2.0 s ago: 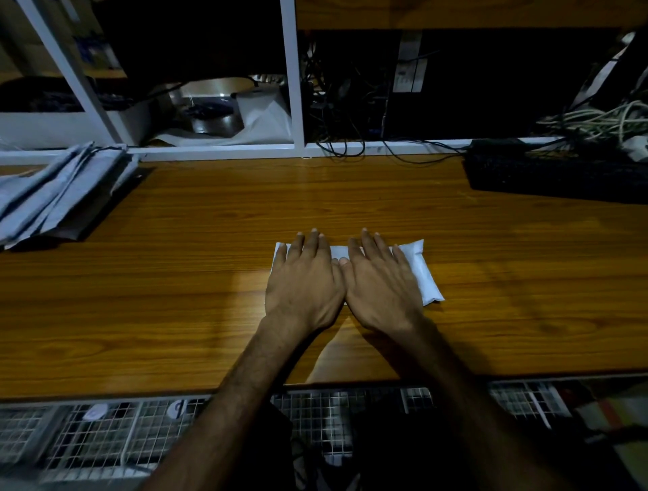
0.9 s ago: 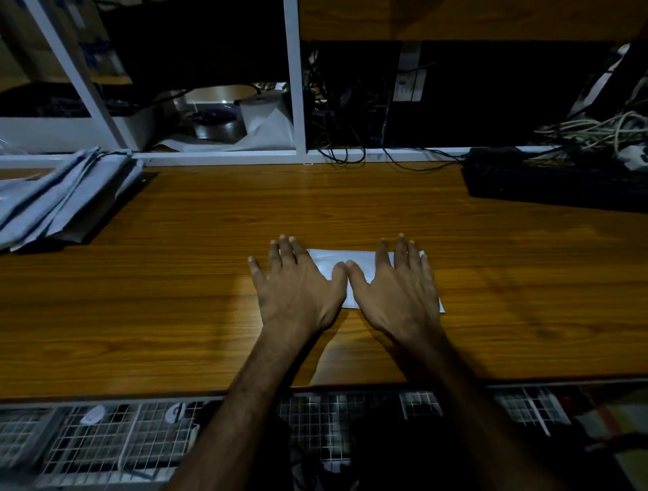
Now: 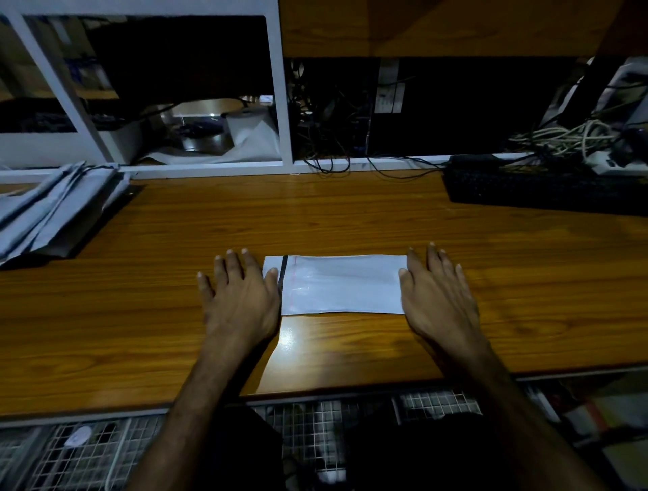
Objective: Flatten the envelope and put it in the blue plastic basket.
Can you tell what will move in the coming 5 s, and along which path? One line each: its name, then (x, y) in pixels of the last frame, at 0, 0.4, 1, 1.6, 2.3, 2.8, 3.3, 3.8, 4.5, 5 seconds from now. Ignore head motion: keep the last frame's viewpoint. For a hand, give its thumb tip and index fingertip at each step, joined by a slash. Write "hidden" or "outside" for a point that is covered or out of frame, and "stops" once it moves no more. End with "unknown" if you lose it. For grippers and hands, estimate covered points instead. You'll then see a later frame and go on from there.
left hand: (271, 268)/(242, 248) (251, 272)/(242, 252) (336, 261)/(327, 254) (339, 262)/(318, 241) (337, 259)/(294, 240) (307, 260)/(278, 240) (271, 268)/(253, 243) (247, 273)/(242, 263) (327, 256)/(322, 260) (330, 266)/(314, 251)
right hand: (405, 269)/(415, 247) (426, 269)/(425, 257) (343, 259)/(347, 245) (341, 265)/(349, 240) (345, 256)/(372, 236) (379, 257)/(396, 237) (410, 261)/(420, 243) (422, 264)/(425, 253) (335, 254)/(340, 244) (341, 260)/(345, 244)

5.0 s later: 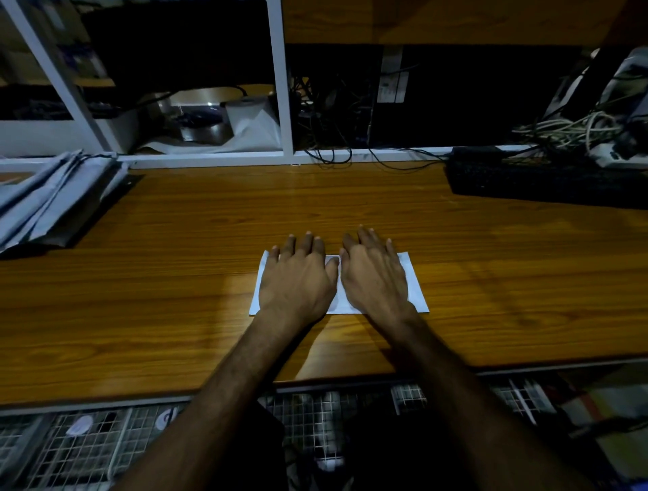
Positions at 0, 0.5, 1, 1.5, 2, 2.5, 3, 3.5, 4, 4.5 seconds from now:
white plastic envelope with black strip: (338, 283) (339, 284) (339, 284) (339, 283) (340, 280) (332, 277) (327, 272) (341, 253) (451, 321) outside
left hand: (332, 257)/(315, 242) (310, 257)/(294, 233) (287, 257)/(274, 230) (272, 257)/(258, 232) (261, 257)/(252, 235) (270, 260)/(263, 242) (246, 237)/(253, 228) (253, 228)/(257, 217) (400, 320)/(400, 271) outside
right hand: (343, 251)/(347, 235) (374, 251)/(374, 238) (396, 252)/(396, 238) (407, 252)/(410, 242) (415, 252)/(420, 243) (382, 276)/(390, 245) (371, 287)/(405, 214) (388, 244)/(414, 197) (530, 317)/(536, 298) outside

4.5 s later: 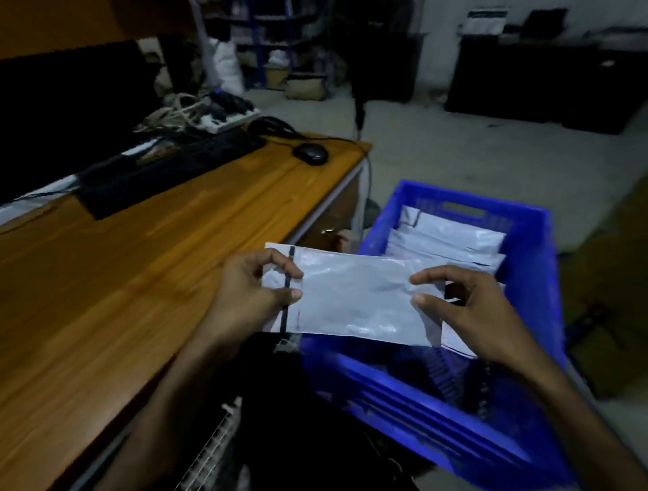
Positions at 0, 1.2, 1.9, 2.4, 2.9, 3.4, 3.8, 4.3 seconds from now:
white plastic envelope with black strip: (354, 296) (434, 316) (424, 312) (430, 307) (425, 305) (425, 304) (401, 310) (401, 310)
left hand: (299, 297)/(297, 282) (386, 300)/(402, 293) (412, 349)/(406, 324) (396, 340)/(389, 324) (398, 345)/(392, 304) (405, 352)/(403, 312) (362, 288)/(365, 264) outside
right hand: (416, 300)/(413, 286) (447, 384)/(428, 335) (429, 377)/(408, 320) (416, 353)/(418, 318) (435, 363)/(435, 319) (424, 352)/(429, 326) (414, 260)/(404, 252) outside

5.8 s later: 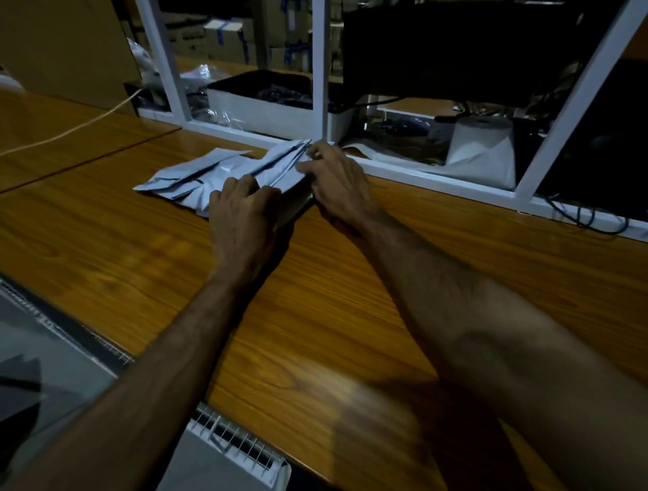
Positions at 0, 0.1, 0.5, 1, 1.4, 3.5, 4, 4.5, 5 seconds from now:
white plastic envelope with black strip: (292, 187) (291, 185) (364, 193) (607, 383) outside outside (635, 432) stops
left hand: (284, 216)/(271, 191) (283, 217)/(269, 191) (333, 224)/(319, 199) (489, 372)/(484, 350) (513, 424)/(523, 405) outside/(600, 362) outside/(577, 355) (634, 418)/(552, 340) (613, 404)/(514, 320)
right hand: (314, 181)/(299, 162) (314, 173)/(305, 161) (407, 189)/(404, 178) (618, 421)/(608, 402) outside outside (641, 420)/outside outside outside

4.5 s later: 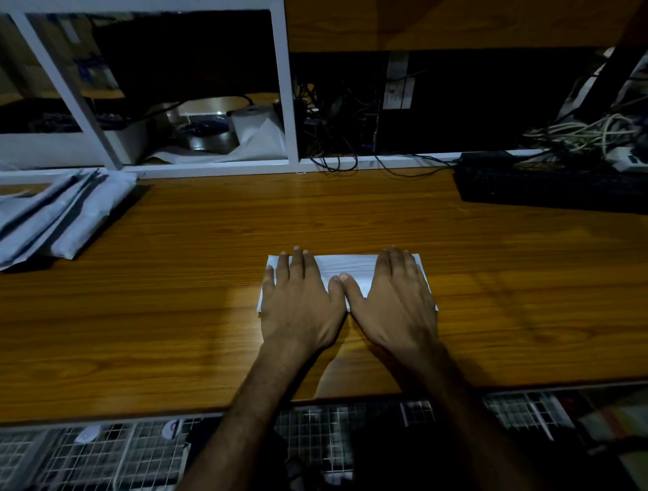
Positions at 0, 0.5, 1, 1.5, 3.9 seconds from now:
left hand: (332, 274)/(301, 251) (324, 272)/(277, 248) (267, 280)/(251, 252) (254, 289)/(248, 264) (297, 263)/(280, 242)
right hand: (346, 273)/(388, 250) (365, 272)/(408, 245) (410, 273)/(417, 250) (435, 280)/(436, 253) (393, 256)/(394, 249)

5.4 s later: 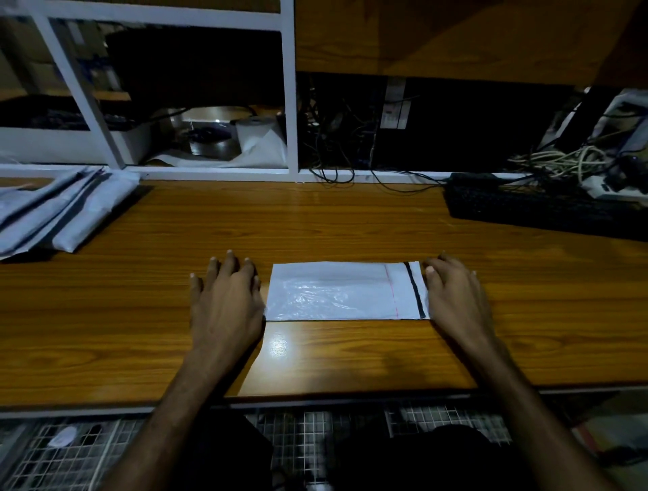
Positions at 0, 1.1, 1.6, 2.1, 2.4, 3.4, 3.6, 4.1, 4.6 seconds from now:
left hand: (253, 280)/(247, 269) (348, 285)/(323, 262) (320, 287)/(298, 260) (299, 284)/(280, 255) (287, 284)/(273, 256) (343, 285)/(342, 287) (357, 292)/(348, 271) (330, 292)/(320, 263) (304, 290)/(296, 259)
right hand: (432, 271)/(431, 261) (359, 282)/(364, 259) (378, 280)/(386, 256) (396, 281)/(406, 257) (412, 281)/(417, 260) (363, 279)/(359, 263) (366, 286)/(358, 266) (376, 289)/(377, 263) (395, 287)/(397, 261)

